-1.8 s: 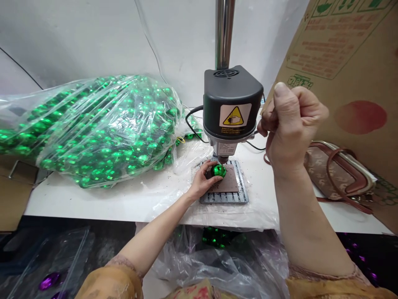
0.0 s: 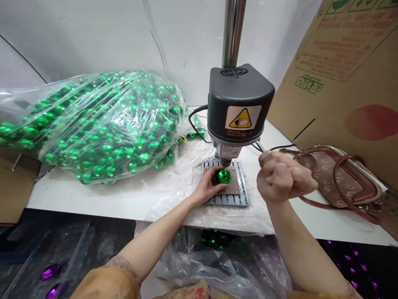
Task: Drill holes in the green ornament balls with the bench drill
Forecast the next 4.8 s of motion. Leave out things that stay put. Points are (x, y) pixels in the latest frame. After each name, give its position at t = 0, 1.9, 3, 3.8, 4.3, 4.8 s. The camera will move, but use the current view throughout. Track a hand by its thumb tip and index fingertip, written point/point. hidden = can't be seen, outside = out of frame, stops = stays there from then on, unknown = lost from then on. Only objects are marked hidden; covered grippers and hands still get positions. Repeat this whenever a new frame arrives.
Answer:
drill press feed lever: (262, 152) (267, 129) (271, 132) (274, 132) (274, 132) (266, 148)
green ornament ball: hidden hidden (201, 160) (219, 173) (224, 176) (224, 175)
right hand: (272, 166)/(280, 183) (289, 91)/(288, 127) (293, 90)/(288, 126) (297, 87)/(292, 125) (299, 84)/(291, 123) (290, 134)/(293, 164)

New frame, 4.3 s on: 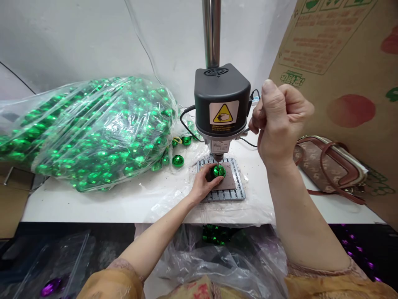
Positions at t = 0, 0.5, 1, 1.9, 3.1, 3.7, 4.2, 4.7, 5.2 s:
drill press feed lever: (254, 125) (249, 140) (248, 141) (251, 126) (250, 127) (252, 126) (249, 137) (246, 140) (247, 143)
green ornament ball: (218, 172) (218, 172) (219, 172) (220, 205) hidden hidden hidden hidden hidden
green ornament ball: (178, 161) (178, 161) (178, 161) (178, 161) (206, 167) (217, 171) stops
left hand: (223, 176)/(218, 165) (222, 177)/(218, 165) (222, 177)/(218, 165) (227, 213)/(220, 197) (207, 166)/(205, 158) (221, 177)/(216, 164) (223, 180)/(217, 165) stops
right hand: (268, 80)/(268, 115) (267, 125)/(274, 153) (261, 144)/(270, 165) (262, 88)/(266, 120) (266, 89)/(270, 121) (266, 89)/(270, 121) (269, 119)/(274, 149) (263, 139)/(271, 161) (259, 150)/(269, 168)

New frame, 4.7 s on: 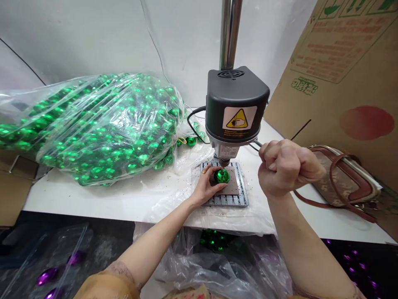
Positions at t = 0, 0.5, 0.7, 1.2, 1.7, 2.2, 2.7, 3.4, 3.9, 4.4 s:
drill press feed lever: (259, 147) (259, 150) (258, 150) (265, 131) (262, 130) (263, 129) (267, 131) (268, 133) (262, 147) (260, 148)
green ornament ball: (223, 176) (223, 176) (223, 176) (221, 217) hidden hidden hidden hidden hidden hidden
green ornament ball: (191, 140) (191, 140) (191, 140) (191, 140) (188, 140) (196, 154) (215, 171) (224, 177) stops
left hand: (227, 185)/(222, 169) (227, 185)/(222, 169) (226, 185)/(221, 169) (227, 225)/(218, 206) (191, 151)/(198, 147) (198, 153)/(198, 147) (216, 174)/(214, 162) (226, 184)/(221, 169) stops
right hand: (278, 148)/(285, 171) (272, 159)/(281, 178) (268, 164)/(276, 182) (281, 93)/(283, 125) (281, 95)/(283, 127) (282, 95)/(280, 126) (284, 92)/(285, 125) (286, 96)/(284, 130) (280, 142)/(284, 167) (270, 158)/(280, 177)

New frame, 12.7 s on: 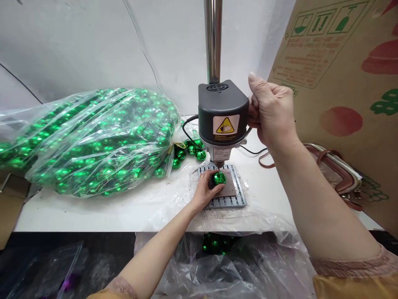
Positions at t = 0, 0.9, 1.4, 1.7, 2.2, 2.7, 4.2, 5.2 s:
drill press feed lever: (252, 119) (247, 151) (247, 152) (248, 153) (250, 136) (250, 135) (255, 136) (250, 149)
green ornament ball: (219, 179) (220, 179) (220, 179) (220, 179) (221, 237) hidden hidden hidden
green ornament ball: (201, 154) (201, 154) (201, 154) (201, 154) (201, 154) (201, 155) (215, 176) (220, 179)
left hand: (223, 184)/(218, 172) (224, 185)/(218, 172) (224, 185)/(218, 172) (224, 185)/(218, 172) (229, 243)/(225, 225) (203, 161)/(201, 155) (219, 180)/(214, 168) (225, 186)/(219, 172)
right hand: (248, 71)/(257, 104) (264, 140)/(270, 168) (259, 155)/(267, 176) (253, 164)/(266, 181) (254, 102)/(260, 130) (256, 104)/(262, 132) (259, 98)/(265, 130) (264, 137)/(270, 164)

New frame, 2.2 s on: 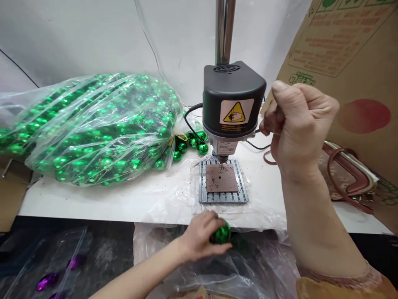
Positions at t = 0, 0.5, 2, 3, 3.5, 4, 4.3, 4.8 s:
drill press feed lever: (264, 127) (264, 126) (269, 128) (261, 143) (258, 146) (262, 137) (266, 131) (264, 130)
green ornament ball: (203, 148) (203, 148) (217, 171) (222, 174) (222, 174) (222, 174) (227, 233) hidden
green ornament ball: (177, 155) (177, 155) (177, 155) (177, 155) (177, 155) (177, 155) (177, 155) (188, 158)
left hand: (229, 239)/(225, 221) (205, 155)/(203, 148) (221, 175)/(216, 163) (227, 181)/(221, 166) (227, 182)/(221, 167) (227, 181)/(220, 166) (235, 242)/(228, 218) (188, 154)/(191, 149)
right hand: (273, 85)/(277, 120) (274, 88)/(278, 123) (280, 80)/(282, 121) (281, 128)/(282, 161) (273, 149)/(278, 173) unknown

